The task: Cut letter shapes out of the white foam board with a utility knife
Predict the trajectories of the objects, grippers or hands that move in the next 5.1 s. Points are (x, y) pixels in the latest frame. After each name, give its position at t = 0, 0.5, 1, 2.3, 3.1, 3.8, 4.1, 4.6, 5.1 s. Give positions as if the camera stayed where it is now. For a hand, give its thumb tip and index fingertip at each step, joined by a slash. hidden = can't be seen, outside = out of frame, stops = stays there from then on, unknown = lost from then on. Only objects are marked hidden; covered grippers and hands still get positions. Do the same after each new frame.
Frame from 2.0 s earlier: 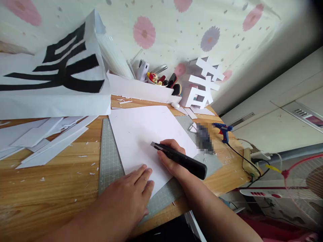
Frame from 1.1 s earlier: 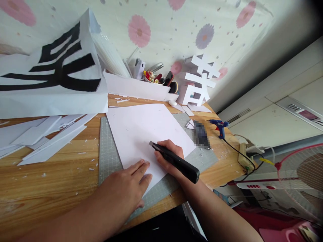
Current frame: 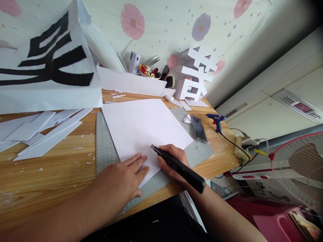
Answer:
black utility knife: (179, 167) (184, 177) (192, 188) (173, 151) (171, 152) (174, 161) (178, 168) (186, 182) (195, 198)
left hand: (135, 191)/(147, 169) (136, 189)/(148, 170) (137, 187)/(147, 171) (141, 178)/(148, 169) (142, 179)/(149, 169) (140, 177)/(150, 167) stops
right hand: (159, 158)/(159, 153) (163, 167)/(162, 161) (167, 175)/(166, 167) (153, 145)/(155, 138) (152, 146)/(153, 139) (156, 154)/(156, 149) (159, 159)/(159, 155) (165, 169)/(162, 164) (171, 180)/(168, 174)

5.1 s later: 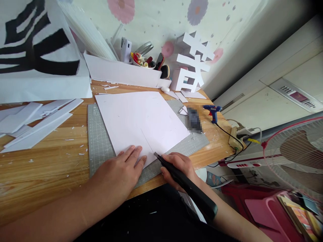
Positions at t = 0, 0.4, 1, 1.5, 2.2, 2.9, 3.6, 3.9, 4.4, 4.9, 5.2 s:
white foam board sheet: (137, 124) (137, 124) (137, 124) (141, 129) stops
black utility knife: (186, 184) (189, 193) (198, 174) (192, 152) (183, 144) (183, 144) (181, 148) (183, 149) (191, 156) (208, 169) (222, 163)
left hand: (131, 167)/(143, 159) (133, 166)/(143, 159) (135, 170)/(142, 161) (130, 170)/(140, 152) (149, 183)/(152, 163) (149, 178)/(152, 163) (147, 176)/(151, 164) (146, 177)/(150, 164) (145, 177)/(150, 164) (143, 173)/(150, 163) (145, 175)/(150, 163)
right hand: (164, 168)/(161, 163) (167, 174)/(164, 167) (169, 161)/(173, 151) (169, 144)/(172, 136) (160, 139)/(162, 136) (160, 142)/(160, 136) (160, 143)/(157, 140) (162, 145)/(159, 141) (169, 152)/(166, 148) (183, 163)/(178, 159) (199, 161)/(197, 156)

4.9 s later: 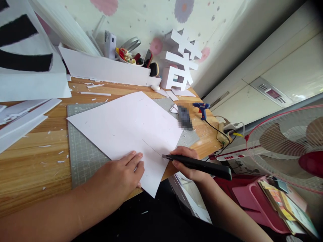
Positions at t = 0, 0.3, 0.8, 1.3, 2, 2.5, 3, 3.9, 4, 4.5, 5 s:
white foam board sheet: (131, 130) (131, 130) (117, 126) (112, 125) stops
black utility knife: (198, 165) (211, 159) (192, 138) (162, 140) (159, 144) (156, 151) (159, 151) (163, 154) (164, 155) (167, 155) (171, 157)
left hand: (135, 175)/(141, 165) (137, 177)/(141, 165) (129, 164)/(136, 158) (130, 165)/(138, 157) (131, 164)/(137, 158) (130, 165)/(137, 157) (131, 164)/(138, 156) (130, 163)/(137, 157) (129, 162)/(137, 157) (128, 162)/(137, 158) (124, 161)/(136, 157)
right hand: (174, 162)/(170, 158) (190, 158)/(187, 153) (177, 139)/(176, 134) (139, 137)/(142, 131) (137, 139)/(140, 133) (134, 143)/(139, 138) (137, 144)/(139, 137) (143, 148)/(141, 141) (143, 148)/(142, 142) (147, 151)/(145, 144) (151, 155)/(148, 147)

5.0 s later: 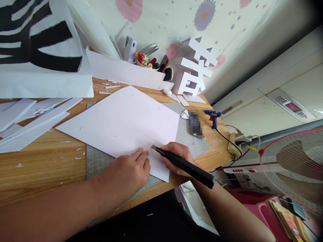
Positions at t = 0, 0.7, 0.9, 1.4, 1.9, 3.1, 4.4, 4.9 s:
black utility knife: (183, 165) (191, 171) (193, 172) (197, 175) (206, 176) (177, 148) (173, 155) (180, 160)
left hand: (135, 163)/(146, 160) (135, 163)/(146, 161) (134, 163)/(146, 161) (136, 163)/(147, 162) (137, 163)/(147, 159) (142, 167)/(148, 162) (140, 166)/(146, 162) (137, 164)/(147, 160)
right hand: (163, 160)/(160, 152) (169, 165)/(166, 157) (170, 166)/(166, 158) (174, 169)/(168, 164) (179, 173)/(173, 170) (152, 141)/(157, 136) (153, 147)/(153, 142) (160, 154)/(158, 148)

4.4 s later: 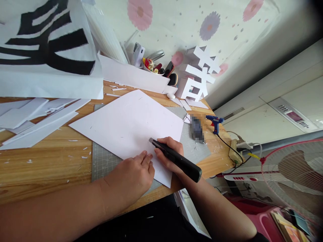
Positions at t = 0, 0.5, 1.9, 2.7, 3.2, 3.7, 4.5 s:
black utility knife: (176, 159) (183, 164) (203, 174) (211, 179) (216, 181) (213, 165) (203, 169)
left hand: (143, 168)/(149, 164) (141, 166)/(150, 163) (144, 165)/(150, 164) (150, 166)/(151, 163) (147, 167)/(153, 165) (135, 167)/(135, 163) (92, 125)/(80, 117)
right hand: (157, 150)/(157, 145) (163, 157)/(162, 151) (181, 172)/(178, 166) (189, 178)/(187, 173) (192, 178)/(191, 175) (190, 157)/(190, 150) (185, 161)/(182, 153)

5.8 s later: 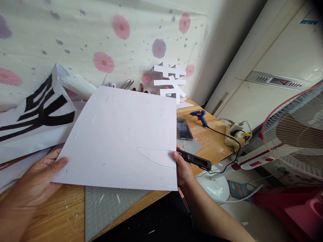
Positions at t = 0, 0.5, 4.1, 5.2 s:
white foam board sheet: (125, 139) (117, 132) (90, 112) (77, 109)
black utility knife: (191, 158) (188, 157) (141, 163) (127, 170)
left hand: (72, 152)/(77, 144) (56, 159)/(98, 138) (68, 144)/(76, 125) (60, 140)/(69, 125)
right hand: (174, 153)/(171, 144) (169, 147)/(168, 137) (133, 149)/(128, 145) (121, 141)/(126, 141)

